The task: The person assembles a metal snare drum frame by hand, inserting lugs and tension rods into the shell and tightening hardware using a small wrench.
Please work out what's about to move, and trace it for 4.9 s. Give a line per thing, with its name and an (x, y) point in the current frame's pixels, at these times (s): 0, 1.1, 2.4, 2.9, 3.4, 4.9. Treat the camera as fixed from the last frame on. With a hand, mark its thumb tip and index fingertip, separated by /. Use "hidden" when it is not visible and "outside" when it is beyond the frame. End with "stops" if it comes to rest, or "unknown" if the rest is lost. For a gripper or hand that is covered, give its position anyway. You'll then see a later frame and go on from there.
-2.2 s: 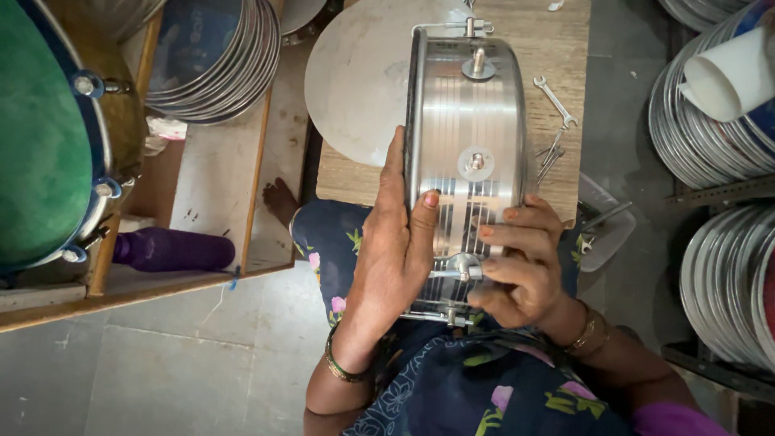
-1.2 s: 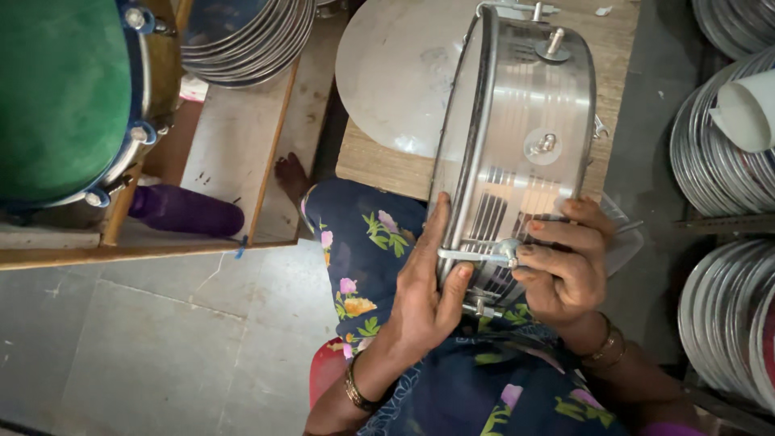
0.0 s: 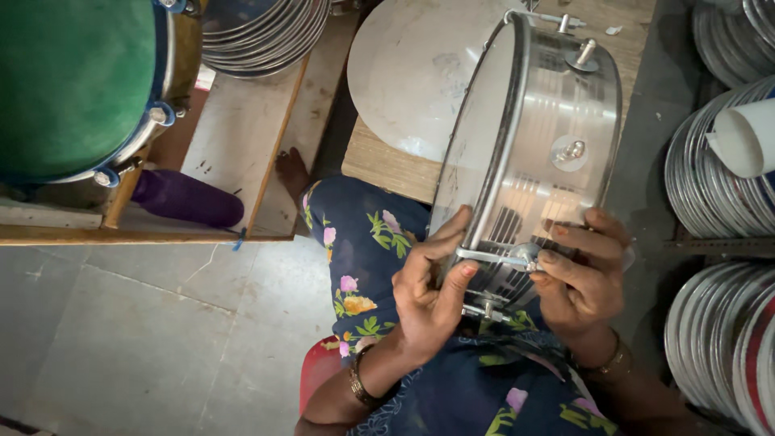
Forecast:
steel drum shell: (533, 163) (541, 154) (525, 180) (526, 193) (516, 179) (495, 191)
hooked tension rod: (494, 258) (510, 237) (504, 285) stops
hooked tension rod: hidden hidden hidden hidden (741, 104) (500, 147)
left hand: (471, 263)/(460, 241) (491, 246)/(471, 226) (473, 170)/(454, 112) (482, 158)/(464, 111) (463, 162)/(445, 102) (504, 180)/(445, 105)
right hand: (525, 269)/(538, 261) (541, 247)/(562, 246) (581, 159)/(584, 146) (559, 172)/(556, 170) (759, 78)/outside (506, 149)/(499, 118)

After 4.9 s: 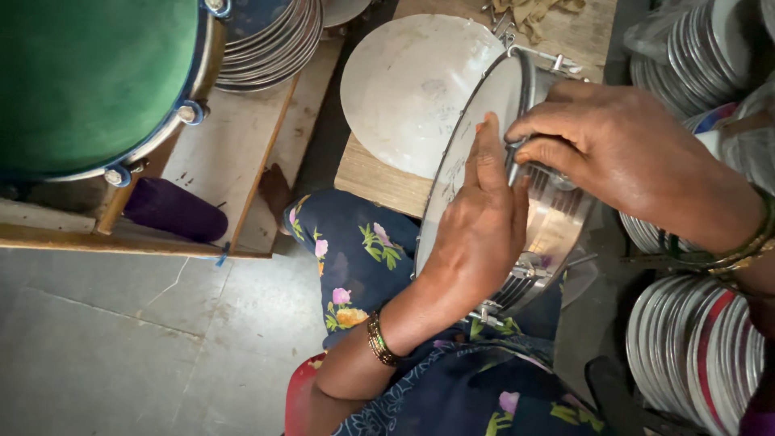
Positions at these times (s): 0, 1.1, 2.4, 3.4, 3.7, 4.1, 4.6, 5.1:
steel drum shell: (515, 194) (528, 190) (538, 205) stops
hooked tension rod: (518, 157) (500, 157) (529, 186) (532, 192) (533, 190) (540, 196) (540, 200) (537, 204)
small metal nut: hidden hidden (578, 196) (570, 201) (576, 201) (579, 204) (575, 210) (572, 212)
left hand: (524, 184)/(477, 119) (486, 180)/(462, 121) (503, 207)/(476, 151) (512, 211)/(479, 151) (514, 212)/(479, 154) (518, 217)/(499, 154) (505, 229)/(513, 163) (502, 241)/(512, 168)
right hand: (524, 158)/(517, 134) (537, 198)/(537, 189) (579, 201)/(588, 185) (576, 206)/(575, 194) (579, 200)/(580, 194) (582, 200)/(579, 195) (569, 218)/(578, 203) (565, 213)/(573, 201)

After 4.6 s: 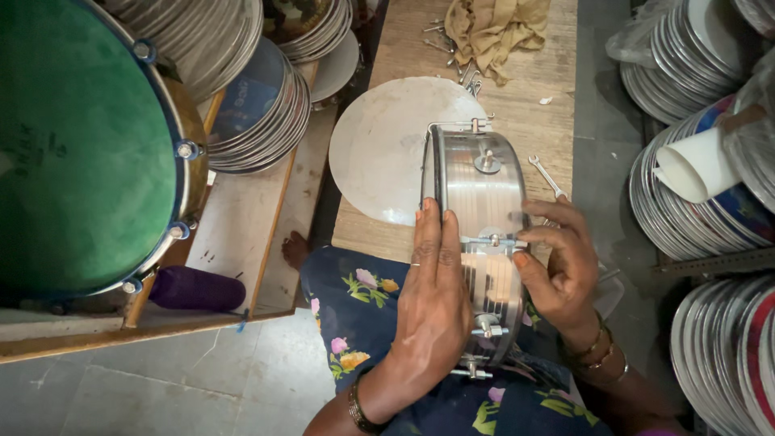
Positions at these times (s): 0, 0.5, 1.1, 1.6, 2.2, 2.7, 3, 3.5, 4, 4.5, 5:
hooked tension rod: (482, 241) (482, 244) (481, 243) (488, 243) (492, 251) stops
left hand: (455, 272)/(445, 214) (457, 282)/(449, 217) (454, 279)/(444, 219) (464, 282)/(458, 219) (468, 285)/(462, 222) stops
right hand: (514, 253)/(522, 237) (511, 248)/(518, 236) (586, 288)/(542, 242) (557, 271)/(528, 220) (603, 303)/(541, 239) (604, 285)/(533, 228) (606, 292)/(541, 230) (576, 273)/(526, 232) (527, 270)/(524, 247) (605, 316)/(540, 246) (589, 290)/(534, 239)

